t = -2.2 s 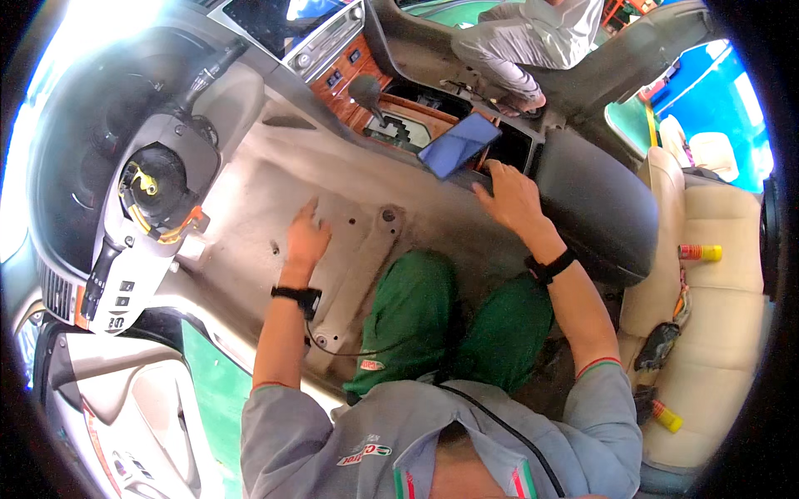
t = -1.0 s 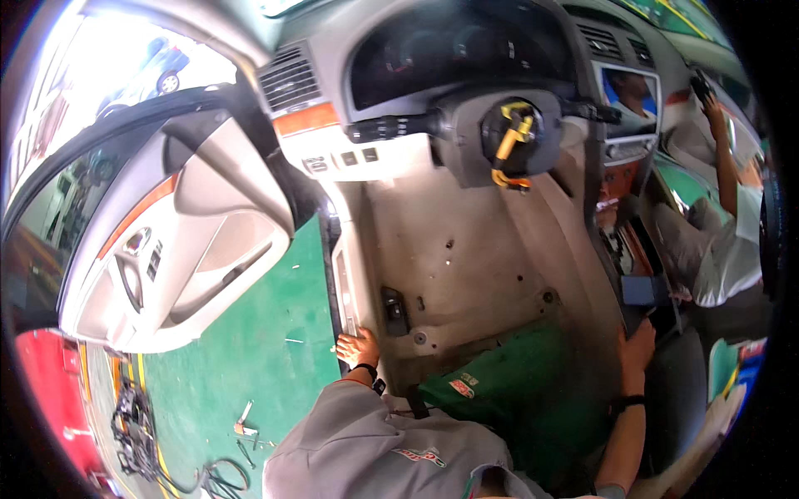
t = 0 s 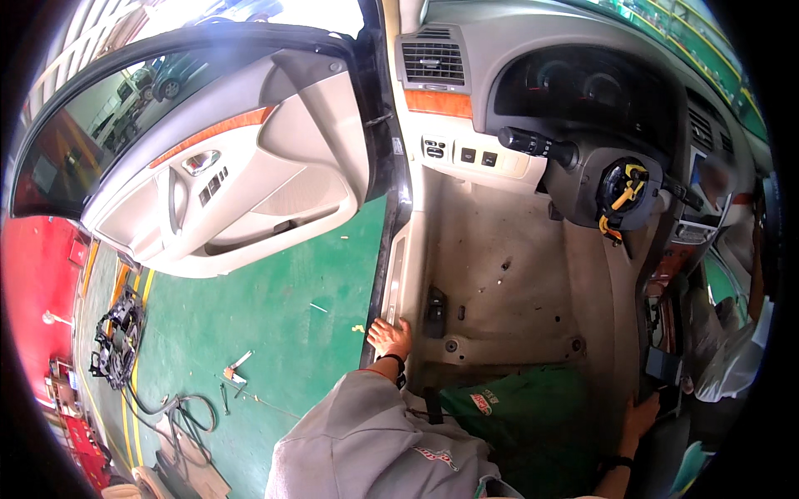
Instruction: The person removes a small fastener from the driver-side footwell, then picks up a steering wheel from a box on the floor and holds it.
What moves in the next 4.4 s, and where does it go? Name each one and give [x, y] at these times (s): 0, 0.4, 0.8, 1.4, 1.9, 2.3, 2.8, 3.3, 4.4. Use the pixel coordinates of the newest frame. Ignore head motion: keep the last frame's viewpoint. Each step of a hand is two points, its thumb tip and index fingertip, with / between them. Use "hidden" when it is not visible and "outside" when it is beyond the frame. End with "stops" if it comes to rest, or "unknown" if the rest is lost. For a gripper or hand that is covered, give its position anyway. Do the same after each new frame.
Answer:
left hand: [400, 321]/[374, 320] [400, 320]/[375, 319] [398, 319]/[373, 318] [391, 315]/[372, 319] [393, 315]/[372, 318] [388, 305]/[366, 306] [389, 95]/[389, 95] [394, 85]/[403, 92] [392, 50]/[395, 74]

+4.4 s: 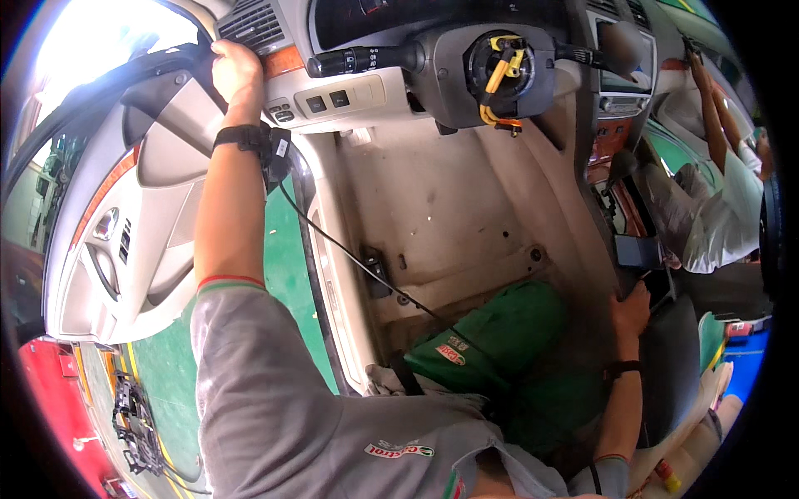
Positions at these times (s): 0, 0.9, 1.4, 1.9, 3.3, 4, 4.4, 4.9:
left hand: [216, 43]/[234, 63] [342, 32]/[323, 30] [365, 35]/[340, 36] [372, 38]/[349, 32] [375, 151]/[347, 106] [237, 74]/[220, 78] [230, 69]/[238, 75] outside

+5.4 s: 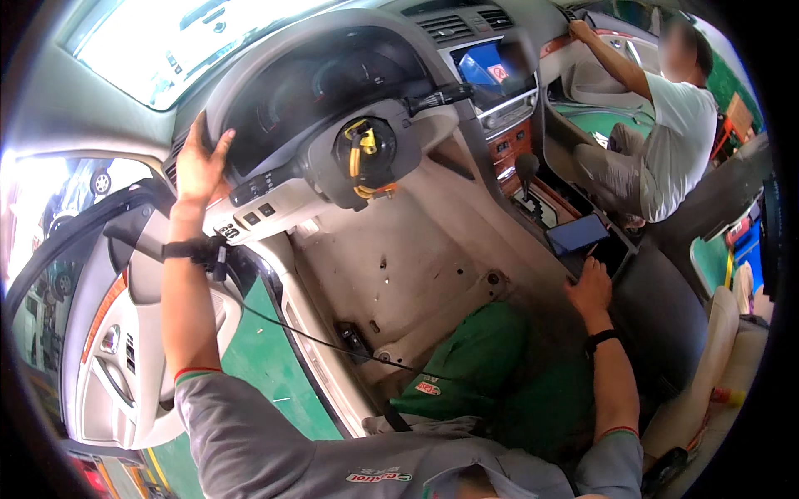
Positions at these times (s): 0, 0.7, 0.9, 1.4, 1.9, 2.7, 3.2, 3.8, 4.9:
left hand: [231, 130]/[202, 111] [273, 65]/[251, 42] [269, 68]/[245, 46] [250, 83]/[235, 50] [257, 86]/[244, 52] [184, 76]/[213, 71] [188, 106]/[190, 83] [194, 84]/[200, 75] [202, 94]/[205, 74]
right hand: [570, 281]/[590, 263] [566, 284]/[588, 266] [569, 286]/[589, 272] [572, 295]/[589, 278] [576, 302]/[590, 280] [508, 99]/[515, 67] [415, 75]/[426, 17] [417, 54]/[425, 20] [403, 66]/[420, 62]

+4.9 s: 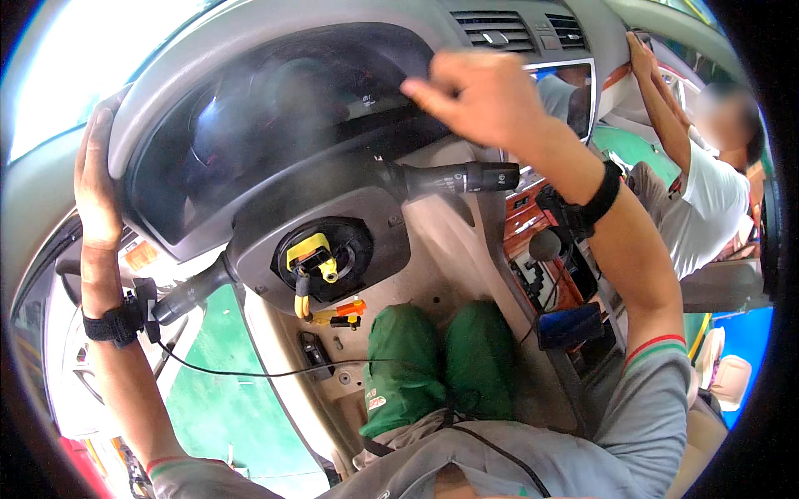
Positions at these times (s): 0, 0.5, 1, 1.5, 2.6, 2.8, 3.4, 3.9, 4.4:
left hand: [117, 130]/[122, 94] [100, 141]/[113, 107] [112, 139]/[114, 105] [112, 156]/[114, 116] [113, 122]/[136, 100] [116, 118]/[140, 96] [118, 118]/[141, 95] [118, 116]/[142, 94] [125, 123]/[142, 94]
right hand: [421, 93]/[450, 86] [435, 74]/[440, 2] [566, 112]/[564, 98] [450, 299]/[450, 294] [469, 336]/[468, 328] [481, 343]/[482, 335] [548, 374]/[551, 367] [637, 391]/[646, 386] [641, 386]/[648, 380]

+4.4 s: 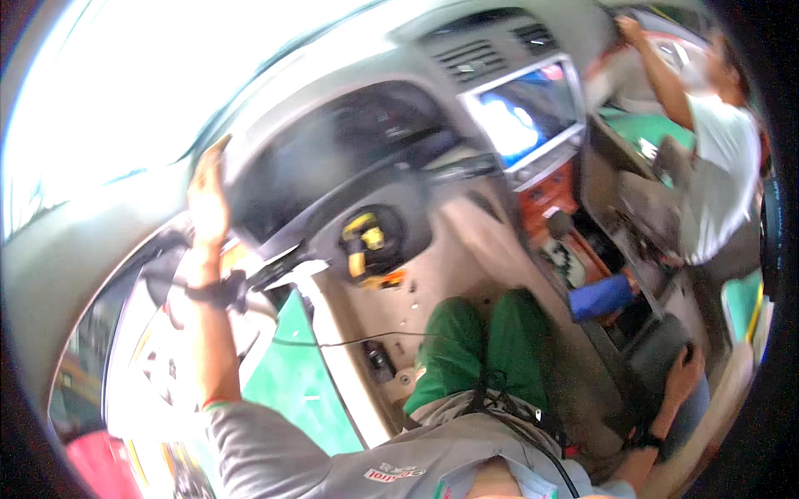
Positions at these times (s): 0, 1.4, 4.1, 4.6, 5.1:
left hand: [212, 162]/[220, 142] [226, 263]/[223, 256] unknown

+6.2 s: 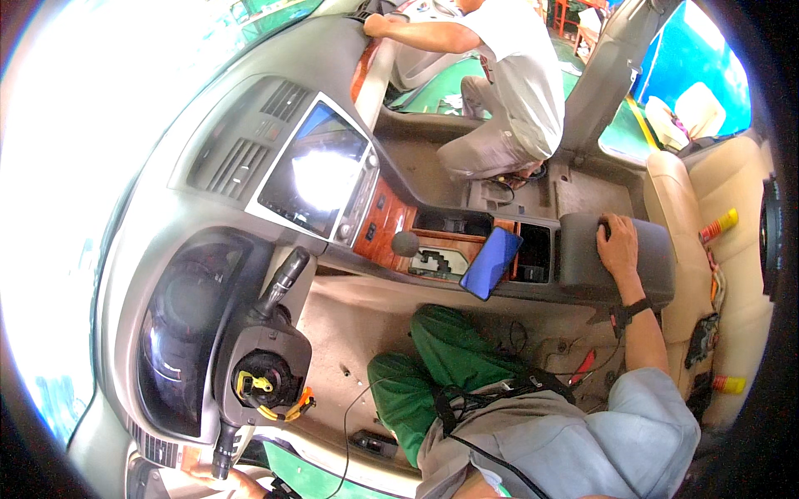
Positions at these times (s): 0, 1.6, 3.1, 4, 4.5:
left hand: [190, 468]/[182, 463] [198, 471]/[186, 467] [201, 471]/[190, 470] [208, 468]/[201, 473] [205, 467]/[200, 475]

